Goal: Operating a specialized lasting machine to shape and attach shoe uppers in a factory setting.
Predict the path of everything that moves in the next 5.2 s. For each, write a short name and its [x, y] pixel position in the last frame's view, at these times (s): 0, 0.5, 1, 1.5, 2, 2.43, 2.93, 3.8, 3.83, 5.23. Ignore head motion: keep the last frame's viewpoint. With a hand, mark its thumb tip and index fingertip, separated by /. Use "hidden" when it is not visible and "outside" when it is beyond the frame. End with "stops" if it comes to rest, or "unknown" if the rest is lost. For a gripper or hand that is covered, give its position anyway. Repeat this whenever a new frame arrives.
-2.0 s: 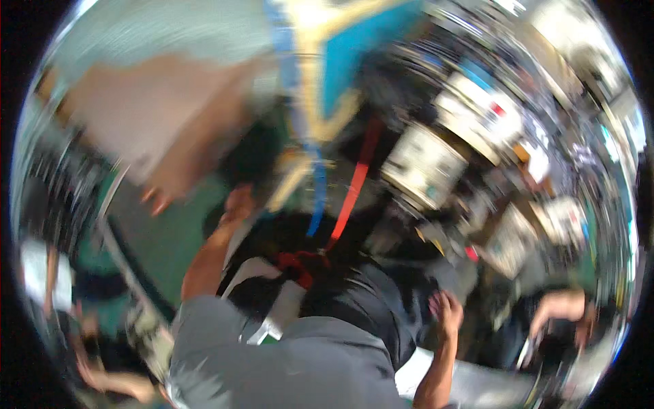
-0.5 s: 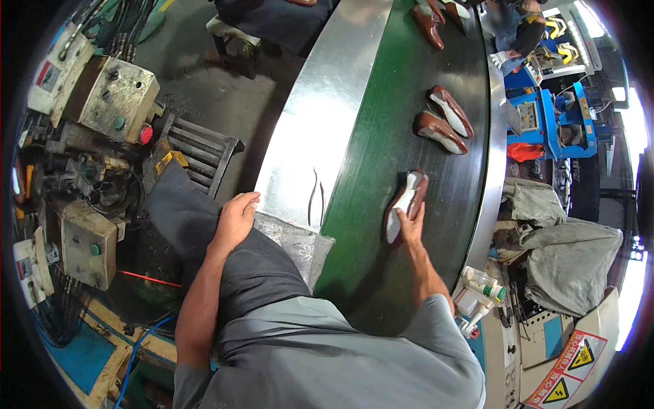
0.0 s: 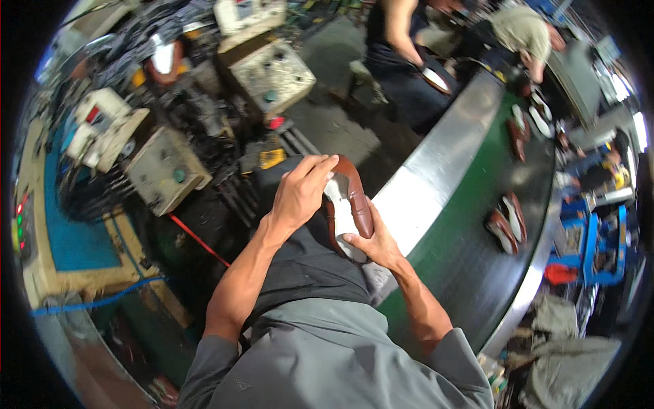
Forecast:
brown leather shoe with white insole: [163, 58] [163, 58] [163, 58] [163, 58] [163, 58] [163, 58] [173, 75] [166, 238] [169, 240] [171, 172]
brown leather shoe with white insole: [347, 208] [271, 225] [278, 227] [272, 198] [279, 201] [277, 196] [260, 99] [175, 84] [176, 85] [150, 54]
left hand: [326, 180]/[335, 159] [290, 252]/[257, 195] [289, 245]/[271, 208] [258, 178]/[242, 147] [254, 173]/[252, 167] [253, 174]/[253, 172] [172, 94]/[183, 89] [183, 260]/[192, 241] [185, 261]/[194, 242] [210, 221]/[183, 198]
right hand: [343, 237]/[366, 197] [285, 237]/[297, 187] [289, 239]/[303, 192] [284, 218]/[295, 173] [311, 242]/[281, 222] [307, 235]/[279, 215] [281, 160]/[258, 123] [198, 125]/[172, 98] [199, 126]/[174, 99] [160, 72]/[147, 57]

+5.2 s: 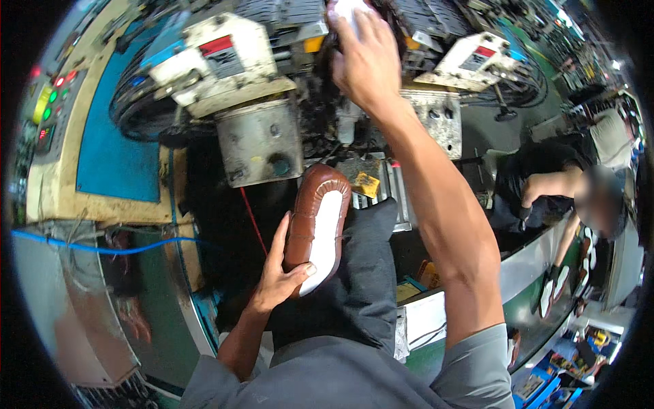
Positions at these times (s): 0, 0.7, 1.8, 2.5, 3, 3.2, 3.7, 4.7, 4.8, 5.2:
brown leather shoe with white insole: [318, 228] [161, 295] hidden hidden hidden hidden hidden hidden hidden [137, 316]
brown leather shoe with white insole: [353, 22] [375, 40] stops
brown leather shoe with white insole: [486, 374] [486, 374] [486, 374] [475, 362] [447, 366] [453, 347] [391, 315] [391, 294] [395, 290] [409, 296]
left hand: [311, 265]/[288, 214] [186, 309]/[168, 295] [296, 241]/[299, 232] [388, 281]/[394, 281] [420, 309]/[434, 299] [448, 304]/[468, 287] [377, 240]/[376, 228] [360, 228]/[361, 225] [363, 228]/[364, 223] [360, 215]/[359, 206]
right hand: [345, 52]/[340, 18] [426, 267]/[425, 262] [433, 316]/[438, 310] [459, 368]/[476, 363] [431, 358]/[444, 356] [429, 340]/[444, 323] [358, 321]/[375, 296] [369, 317]/[372, 294] [372, 317]/[375, 294] [380, 318]/[387, 295]

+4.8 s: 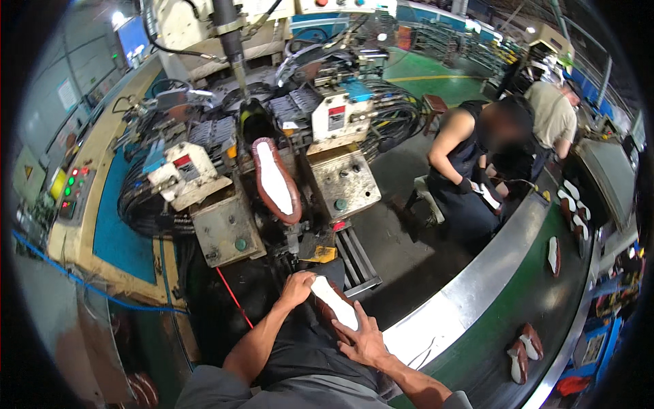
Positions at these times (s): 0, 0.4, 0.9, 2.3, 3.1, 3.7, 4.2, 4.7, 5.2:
brown leather shoe with white insole: [276, 181] [276, 181] [259, 196] [248, 271] [181, 340] [153, 371] hidden hidden hidden
brown leather shoe with white insole: [334, 306] [336, 300] [293, 174] [256, 153] [257, 141] stops
left hand: [312, 279]/[313, 277] [302, 267]/[302, 262] [255, 192]/[261, 185] [248, 290]/[252, 279] [196, 343]/[185, 337] [188, 384]/[176, 372] outside [210, 324]/[214, 320] [286, 298]/[294, 297]
right hand: [341, 347]/[333, 324] [344, 343]/[340, 320] [309, 231]/[300, 199] [254, 169]/[252, 143] [332, 251]/[326, 237] [370, 284]/[371, 286] [424, 308]/[423, 299] outside [497, 386]/[513, 373]

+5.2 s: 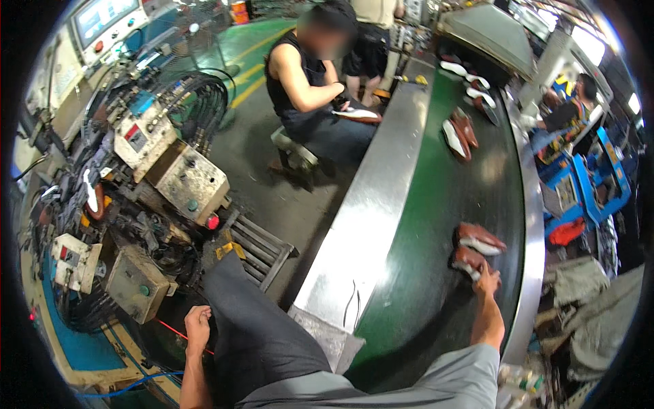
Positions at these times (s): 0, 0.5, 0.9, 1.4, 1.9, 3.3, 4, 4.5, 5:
brown leather shoe with white insole: [94, 196] [94, 196] [94, 196] [94, 196] [94, 196] [94, 196] [94, 196] [122, 223] [117, 318]
brown leather shoe with white insole: [471, 264] [464, 288] [393, 298] [237, 295] [220, 319] [232, 293] [231, 291] [160, 222] [115, 210]
left hand: [204, 310]/[210, 305] [231, 297]/[238, 293] [280, 282]/[282, 265] [203, 292]/[195, 275] [225, 350]/[182, 309] [212, 274]/[211, 268] [203, 276]/[206, 276] [119, 219]/[122, 212] [135, 339]/[147, 319]
right hand: [481, 281]/[490, 260] [453, 297]/[476, 281] [385, 309]/[403, 294] [252, 327]/[256, 277] [244, 323]/[230, 285] [260, 326]/[228, 312] [259, 321]/[227, 309] [185, 259]/[159, 237] [139, 241]/[116, 226]

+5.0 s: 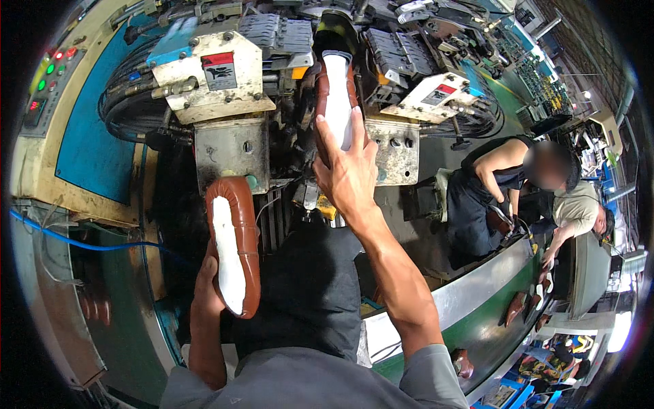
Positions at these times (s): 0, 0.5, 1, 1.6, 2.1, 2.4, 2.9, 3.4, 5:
brown leather shoe with white insole: [233, 246] [236, 277] [278, 257] [297, 222] [262, 291] [157, 325] [120, 355] stops
brown leather shoe with white insole: [336, 105] [336, 114] [333, 76] [332, 77] [344, 71] stops
left hand: [211, 259]/[230, 229] [220, 279]/[230, 259] [264, 278]/[259, 242] [284, 263]/[263, 220] [266, 294]/[257, 263] [171, 312]/[150, 301] [146, 362]/[131, 347] [187, 276]/[187, 265] [358, 322]/[361, 317]
right hand: [325, 165]/[320, 122] [317, 166]/[321, 124] [317, 111]/[322, 80] [325, 90]/[333, 67] [272, 232]/[280, 219] [270, 258]/[271, 247] [301, 261]/[302, 253] [340, 274]/[340, 265] [389, 384]/[403, 391]

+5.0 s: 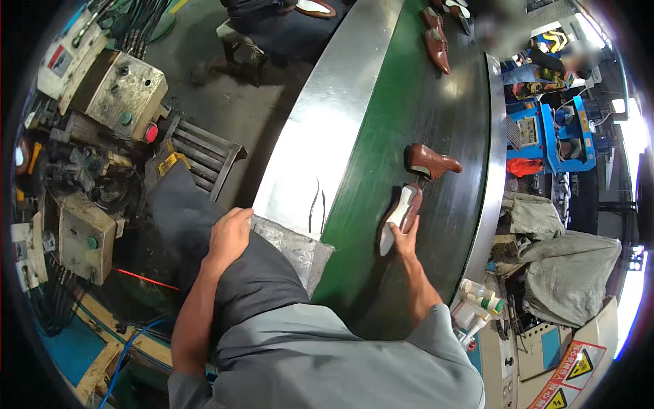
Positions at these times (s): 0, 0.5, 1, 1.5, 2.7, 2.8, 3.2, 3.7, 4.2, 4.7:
brown leather shoe with white insole: hidden hidden hidden hidden hidden [53, 168] [25, 226] [80, 341] [76, 306] [54, 257]
brown leather shoe with white insole: [401, 218] [217, 222] [169, 269] [161, 251] [167, 193] [155, 170] [54, 158] [49, 167] [41, 166] [29, 159]
left hand: [244, 223]/[246, 214] [181, 209]/[172, 184] [175, 295]/[128, 263] [163, 278]/[129, 244] [75, 206]/[80, 202] [57, 184]/[65, 179] [46, 221]/[56, 199] [118, 344]/[125, 306] [120, 301]/[132, 275] [103, 269]/[116, 246]
right hand: [390, 224]/[417, 214] [236, 248]/[239, 188] [196, 260]/[174, 216] [191, 252]/[170, 203] [196, 233]/[170, 213] [184, 218]/[159, 196] [88, 191]/[57, 180] [77, 193]/[52, 187] [65, 188]/[44, 181] unknown

